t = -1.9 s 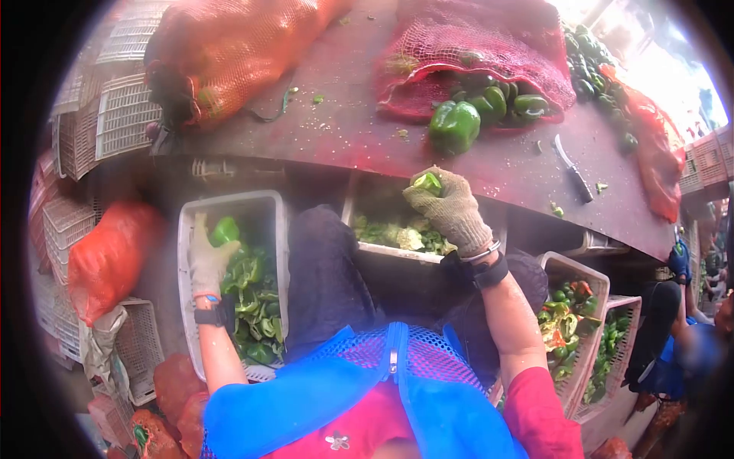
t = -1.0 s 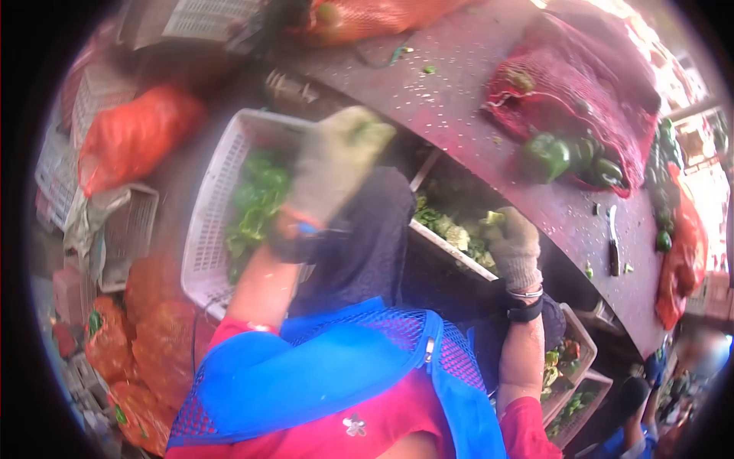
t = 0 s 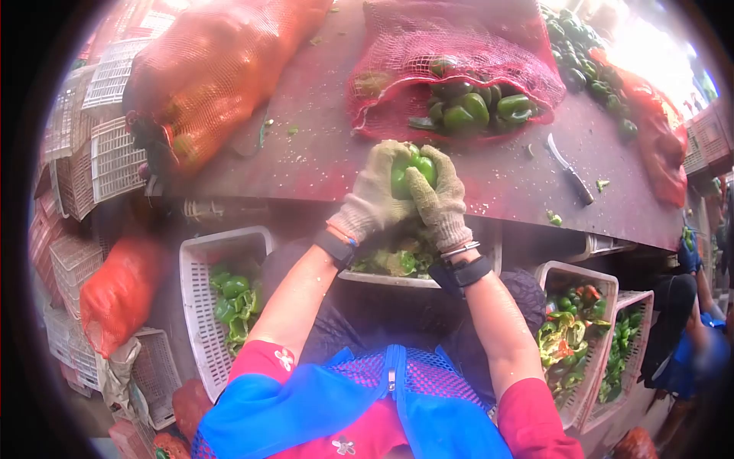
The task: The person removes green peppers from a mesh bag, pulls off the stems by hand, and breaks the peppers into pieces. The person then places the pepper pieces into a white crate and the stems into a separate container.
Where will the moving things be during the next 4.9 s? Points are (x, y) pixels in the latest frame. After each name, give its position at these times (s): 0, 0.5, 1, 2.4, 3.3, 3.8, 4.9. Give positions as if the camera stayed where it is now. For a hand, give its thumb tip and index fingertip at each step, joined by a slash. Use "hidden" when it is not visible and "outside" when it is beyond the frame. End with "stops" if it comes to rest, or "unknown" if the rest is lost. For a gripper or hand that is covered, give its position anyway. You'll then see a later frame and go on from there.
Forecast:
green bell pepper: (412, 172) (395, 160) (410, 158) (216, 253) hidden hidden hidden
green bell pepper: (466, 112) (466, 112) (466, 112) (466, 112) (480, 132) (431, 163) (384, 207)
left hand: (420, 200)/(407, 149) (406, 176)/(388, 150) (386, 185)/(366, 168) (215, 260)/(205, 230) (467, 159)/(478, 129) (441, 167)/(430, 143) (382, 213)/(378, 182)
right hand: (410, 171)/(427, 148) (390, 149)/(405, 144) (464, 122)/(447, 118) (381, 246)/(384, 213) (485, 139)/(506, 132) (441, 169)/(450, 144) (394, 132)/(391, 140)

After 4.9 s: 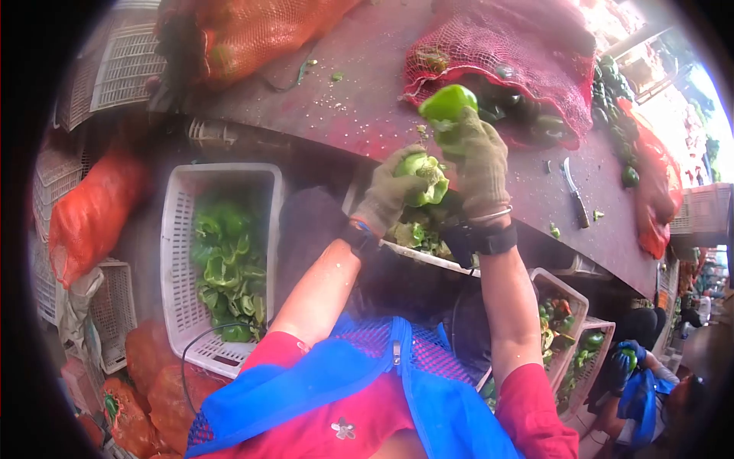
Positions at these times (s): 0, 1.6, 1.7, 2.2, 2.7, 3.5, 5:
green bell pepper: (424, 176) (440, 177) (450, 177) (429, 178) hidden hidden hidden
green bell pepper: hidden hidden hidden hidden (527, 102) (503, 86) (453, 160)
pink-red mesh bag: (505, 71) (505, 71) (505, 71) (505, 71) (505, 71) (519, 67) (505, 73)
left hand: (425, 181)/(424, 151) (437, 205)/(429, 183) (443, 198)/(445, 187) (429, 192)/(434, 190) (369, 148)/(370, 121) (492, 94)/(485, 68) (448, 176)/(432, 139)
right hand: (465, 111)/(454, 117) (444, 177)/(438, 158) (466, 176)/(451, 165) (442, 188)/(458, 163) (452, 198)/(461, 180) (498, 160)/(514, 146) (511, 136)/(491, 141)

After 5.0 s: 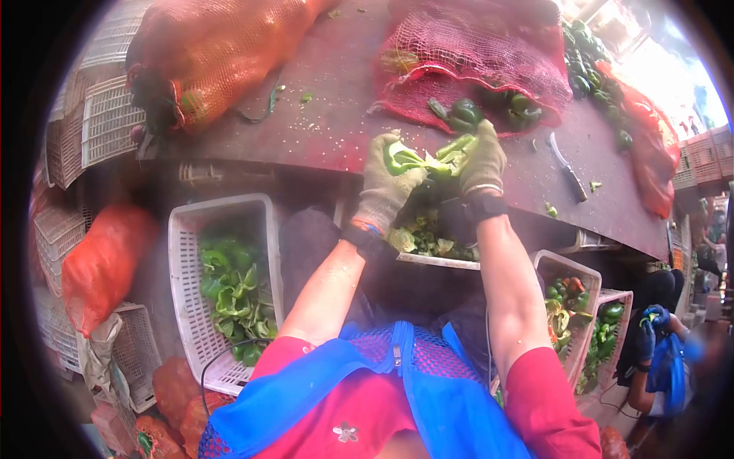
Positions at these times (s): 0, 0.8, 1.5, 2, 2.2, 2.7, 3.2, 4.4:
green bell pepper: (427, 160) (414, 177) (416, 166) (407, 156) (391, 146) hidden hidden hidden
small dark green pepper: (463, 115) (463, 115) (463, 115) (463, 115) (463, 115) (436, 113) (393, 112) hidden
left hand: (426, 176)/(404, 143) (419, 195)/(410, 139) (400, 156)/(409, 146) (392, 153)/(393, 135) (373, 145)/(381, 132) (275, 197)/(258, 172) (414, 188)/(408, 179) (227, 301)/(218, 292)
right hand: (486, 123)/(467, 132) (424, 175)/(438, 169) (428, 170)/(420, 170) (410, 163)/(412, 158) (469, 144)/(459, 146) (433, 108)/(467, 91) (379, 117)/(385, 91) (408, 220)/(404, 206)

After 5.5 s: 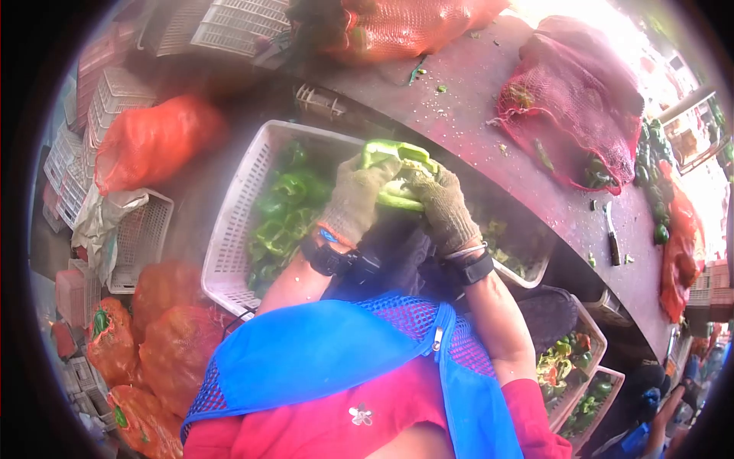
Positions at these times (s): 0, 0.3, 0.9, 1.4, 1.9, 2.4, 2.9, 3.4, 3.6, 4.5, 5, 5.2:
green bell pepper: (398, 174) (390, 167) (293, 170) (235, 241) hidden hidden hidden hidden hidden hidden hidden hidden
green bell pepper: (598, 173) (598, 173) (598, 173) (598, 173) (598, 173) (598, 173) (596, 171) (540, 163) (540, 166) (576, 168) (535, 165) (531, 147)
left hand: (392, 155)/(403, 151) (385, 153)/(393, 147) (316, 166)/(305, 156) (229, 238)/(231, 230) (320, 174)/(316, 159) (539, 190)/(544, 176) (534, 172)/(537, 163) (546, 177)/(539, 149) (540, 178)/(537, 154) (459, 118)/(456, 97) (540, 163)/(541, 161) (534, 150)/(534, 149)
right hand: (412, 163)/(402, 163) (414, 152)/(412, 147) (421, 127)/(399, 131) (645, 239)/(632, 231) (608, 391)/(604, 391) (591, 355)/(601, 353) (599, 159)/(613, 166) (557, 161)/(560, 162) (549, 169)/(564, 154) (586, 167)/(574, 152) (560, 154)/(540, 154) (538, 162)/(546, 161)

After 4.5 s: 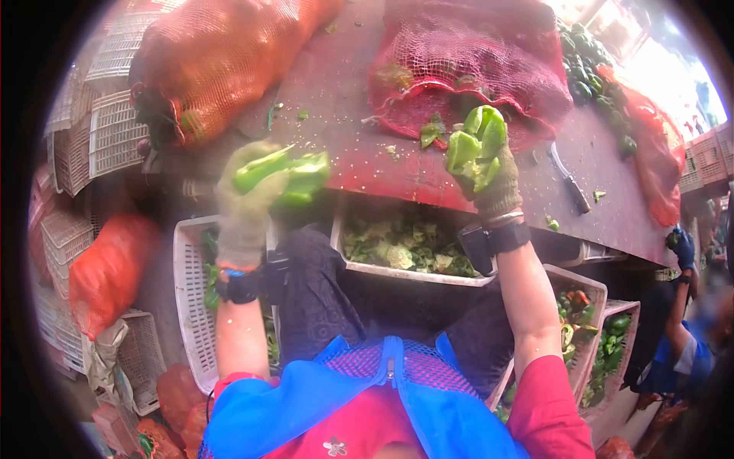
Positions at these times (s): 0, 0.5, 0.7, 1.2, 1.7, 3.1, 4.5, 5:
green bell pepper: (476, 147) (427, 161) (417, 138) (416, 141) (401, 139) (422, 142) hidden hidden
green bell pepper: hidden hidden hidden hidden hidden hidden (473, 139) (429, 173)
left hand: (285, 180)/(274, 154) (426, 162)/(431, 154) (418, 145)/(420, 140) (420, 143)/(428, 146) (414, 153)/(419, 148) (420, 149)/(413, 140) (407, 173)/(407, 127) (439, 191)/(427, 151)
right hand: (496, 134)/(473, 119) (451, 137)/(429, 144) (424, 161)/(442, 147) (451, 141)/(448, 145) (410, 159)/(436, 149) (447, 144)/(451, 153) (482, 146)/(473, 128) (448, 158)/(444, 163)

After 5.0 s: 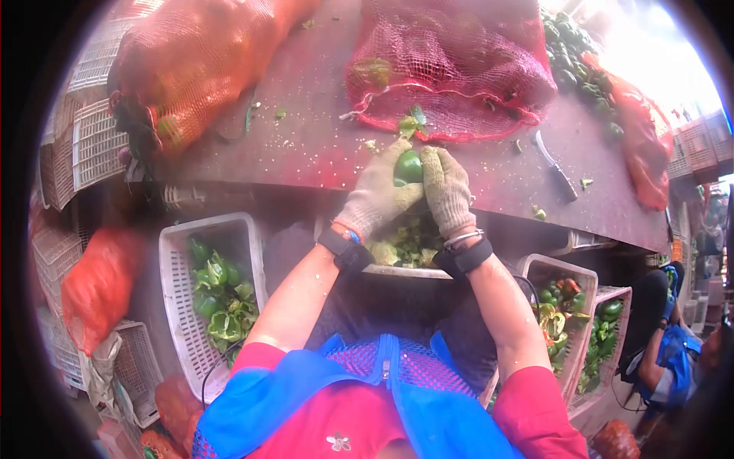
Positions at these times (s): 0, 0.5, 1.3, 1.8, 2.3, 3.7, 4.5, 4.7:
green bell pepper: (409, 168) (397, 179) (349, 172) (366, 198) (349, 219) (357, 181) hidden hidden
pink-red mesh bag: (450, 64) (450, 64) (450, 64) (450, 64) (450, 64) (450, 64) (443, 36) (447, 37)
left hand: (421, 185)/(407, 145) (402, 184)/(390, 147) (357, 178)/(345, 137) (340, 169)/(342, 152) (249, 235)/(228, 197) (346, 153)/(349, 153) (283, 160)/(270, 128) (380, 105)/(377, 68)
right hand: (429, 151)/(425, 156) (415, 124)/(420, 147) (329, 129)/(349, 106) (388, 197)/(388, 170) (354, 209)/(361, 169) (400, 134)/(407, 120) (391, 124)/(396, 125) (423, 101)/(426, 91)

